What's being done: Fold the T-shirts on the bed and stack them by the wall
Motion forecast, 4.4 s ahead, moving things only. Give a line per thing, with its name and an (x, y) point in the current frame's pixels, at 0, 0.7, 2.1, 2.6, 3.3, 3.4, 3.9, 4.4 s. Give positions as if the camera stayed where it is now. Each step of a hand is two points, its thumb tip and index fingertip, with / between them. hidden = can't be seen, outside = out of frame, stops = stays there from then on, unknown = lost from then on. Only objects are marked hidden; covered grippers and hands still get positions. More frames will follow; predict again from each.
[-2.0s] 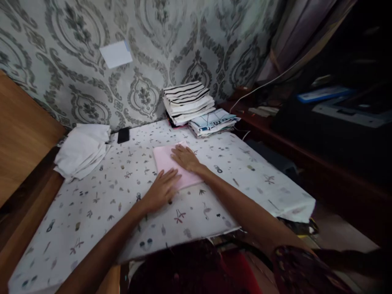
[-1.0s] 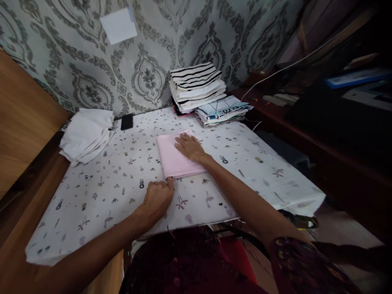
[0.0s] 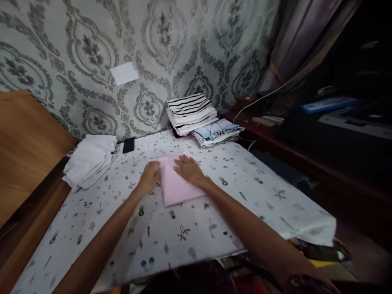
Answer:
pink folded T-shirt: (179, 181) (179, 181) (163, 189) (178, 136) (190, 103) (190, 103) (189, 107) (186, 106)
left hand: (160, 170)/(163, 166) (164, 157)/(161, 160) (150, 193)/(150, 190) (164, 142)/(159, 134) (177, 111)/(174, 106) (177, 109)/(172, 103) (189, 109)/(183, 105) unknown
right hand: (175, 167)/(175, 161) (174, 167)/(177, 159) (174, 168)/(177, 167) (193, 124)/(192, 126) (207, 101)/(205, 100) (207, 98)/(206, 97) (188, 106)/(191, 100) unknown

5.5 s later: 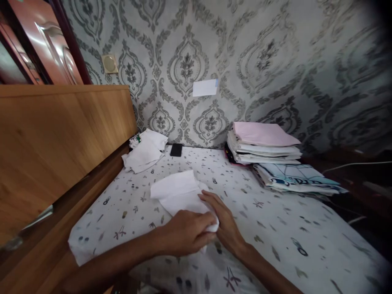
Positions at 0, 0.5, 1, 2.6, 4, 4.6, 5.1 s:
white T-shirt: (181, 194) (193, 211) (189, 225) (184, 207) (175, 209) (180, 209) (175, 211)
left hand: (216, 237)/(223, 237) (151, 194)/(160, 189) (134, 176)/(134, 171) (139, 166)/(137, 164) (121, 210)/(117, 201) (127, 209)/(122, 205) (106, 213)/(99, 208)
right hand: (202, 212)/(197, 195) (226, 229)/(215, 215) unknown

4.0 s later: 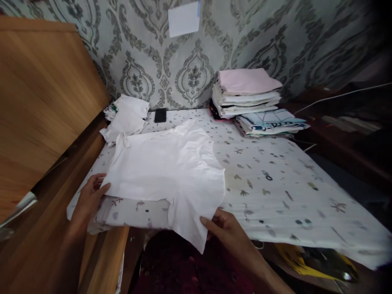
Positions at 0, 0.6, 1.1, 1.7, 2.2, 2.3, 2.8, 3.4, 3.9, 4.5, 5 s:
white T-shirt: (167, 170) (171, 169) (166, 171) (166, 168) (162, 171) (159, 173) (157, 175) (159, 168) (163, 169) (164, 163) (162, 162)
left hand: (111, 182)/(106, 175) (118, 180)/(112, 178) (96, 188)/(87, 185) (171, 206)/(179, 198) (153, 160)/(153, 152) (143, 154)/(143, 148) (125, 139)/(124, 136) (149, 140)/(150, 135) (139, 130)/(139, 126) (135, 126)/(134, 121) (138, 137)/(137, 132)
right hand: (198, 216)/(198, 219) (201, 219)/(195, 210) (206, 232)/(197, 224) (205, 229)/(214, 248) (173, 172)/(168, 165) (172, 164)/(168, 158) (175, 135)/(172, 131) (165, 137)/(161, 135) (191, 122)/(191, 116) (188, 116)/(184, 113) (185, 131)/(185, 127)

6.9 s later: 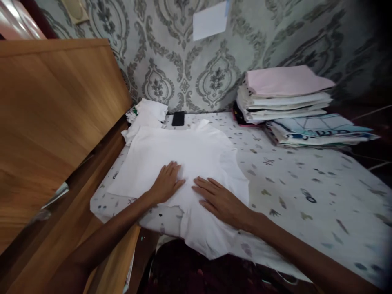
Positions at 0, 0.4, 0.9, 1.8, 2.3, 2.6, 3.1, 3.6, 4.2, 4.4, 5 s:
white T-shirt: (179, 167) (179, 167) (179, 167) (174, 171) (174, 174) (173, 177) (174, 175) (175, 178) stops
left hand: (184, 180)/(181, 168) (131, 177)/(125, 168) (157, 158)/(155, 150) (147, 131)/(149, 131) (140, 140)/(143, 141) (139, 140)/(143, 141) (138, 141)/(143, 142) (187, 159)/(205, 154) (203, 161)/(202, 162) (208, 163)/(215, 154) (204, 149)/(206, 150)
right hand: (202, 202)/(191, 189) (204, 205)/(193, 191) (196, 162)/(192, 154) (207, 118)/(207, 119) (213, 148)/(210, 148) (210, 155)/(208, 158) (209, 163)/(208, 164) (232, 144)/(231, 139) (235, 141)/(231, 140) (236, 141)/(231, 139) (234, 136)/(226, 135)

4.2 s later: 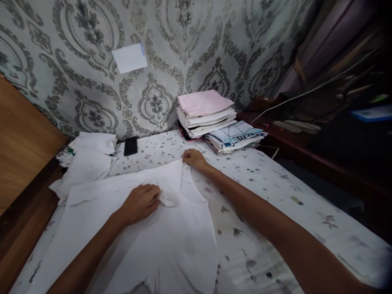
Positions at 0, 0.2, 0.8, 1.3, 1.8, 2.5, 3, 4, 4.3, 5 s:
white T-shirt: (134, 229) (134, 228) (133, 229) (139, 226) (139, 226) (139, 226) (138, 224) (130, 235) (128, 237) (133, 242)
left hand: (157, 198)/(157, 200) (163, 198)/(167, 185) (154, 185)/(158, 183) (92, 197)/(98, 193) (72, 198)/(76, 195) (73, 187)/(72, 186) (119, 185)/(119, 175) (148, 193)/(148, 191) (138, 195)/(145, 189) (158, 189)/(154, 176)
right hand: (184, 160)/(182, 159) (185, 160)/(182, 159) (182, 157)/(175, 157) (159, 181)/(160, 168) (157, 187)/(157, 171) (157, 187)/(156, 172) (157, 188)/(156, 173) (160, 194)/(156, 183) (158, 200)/(159, 180) (162, 189)/(161, 174)

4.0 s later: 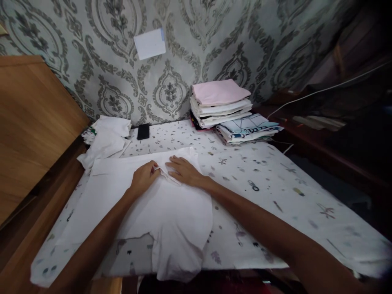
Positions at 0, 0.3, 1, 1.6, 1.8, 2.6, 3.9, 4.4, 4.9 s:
white T-shirt: (142, 198) (141, 199) (145, 200) (145, 200) (145, 200) (144, 202) (138, 181) (141, 182) (142, 182)
left hand: (158, 170)/(158, 169) (150, 170)/(155, 167) (167, 169)/(164, 158) (158, 177)/(154, 164) (139, 190)/(135, 174) (74, 238)/(86, 220) unknown
right hand: (168, 172)/(165, 164) (166, 177)/(168, 162) (170, 168)/(171, 157) (183, 162)/(188, 151) (191, 183)/(188, 167) (188, 262)/(187, 270) (180, 167)/(182, 165) (196, 167)/(195, 163) (204, 192)/(208, 195)

